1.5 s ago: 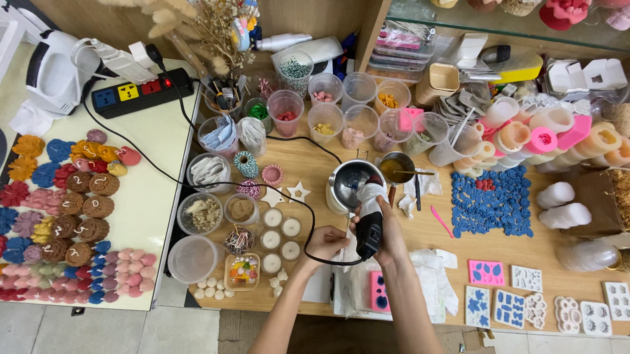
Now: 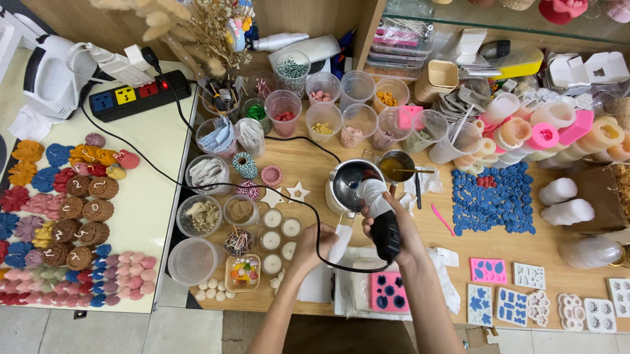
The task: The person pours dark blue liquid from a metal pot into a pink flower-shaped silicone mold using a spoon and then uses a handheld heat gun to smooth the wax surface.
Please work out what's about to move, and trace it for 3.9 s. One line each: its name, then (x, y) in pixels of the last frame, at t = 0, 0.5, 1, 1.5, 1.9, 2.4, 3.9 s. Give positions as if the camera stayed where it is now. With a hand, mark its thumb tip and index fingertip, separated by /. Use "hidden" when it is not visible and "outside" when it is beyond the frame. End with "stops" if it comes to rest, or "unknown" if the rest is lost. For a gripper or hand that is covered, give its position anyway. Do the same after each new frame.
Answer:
black and white heat gun: (381, 218) (393, 215) (391, 210) (388, 207) (381, 218) (381, 220) (386, 217)
left hand: (336, 237)/(334, 234) (298, 184)/(303, 176) (304, 163)/(310, 156) (316, 150)/(319, 146) stops
right hand: (386, 193)/(364, 202) (391, 190)/(369, 204) (389, 183)/(367, 198) (382, 182)/(364, 197) (372, 192)/(358, 208) (374, 193)/(362, 210) (382, 193)/(360, 208)

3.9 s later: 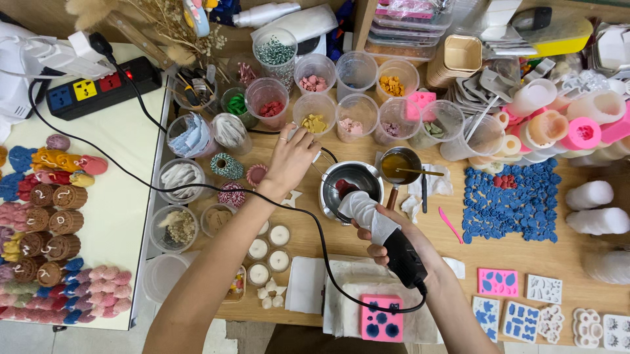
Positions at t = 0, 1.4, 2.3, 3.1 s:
black and white heat gun: (386, 236) (383, 255) (341, 220) (350, 215)
left hand: (309, 151)/(314, 147) (339, 251)/(339, 245) (347, 243)/(342, 217) (348, 248)/(346, 249)
right hand: (382, 206)/(357, 223) (396, 230)/(367, 232) (361, 202)/(340, 204) (373, 195)/(342, 202)

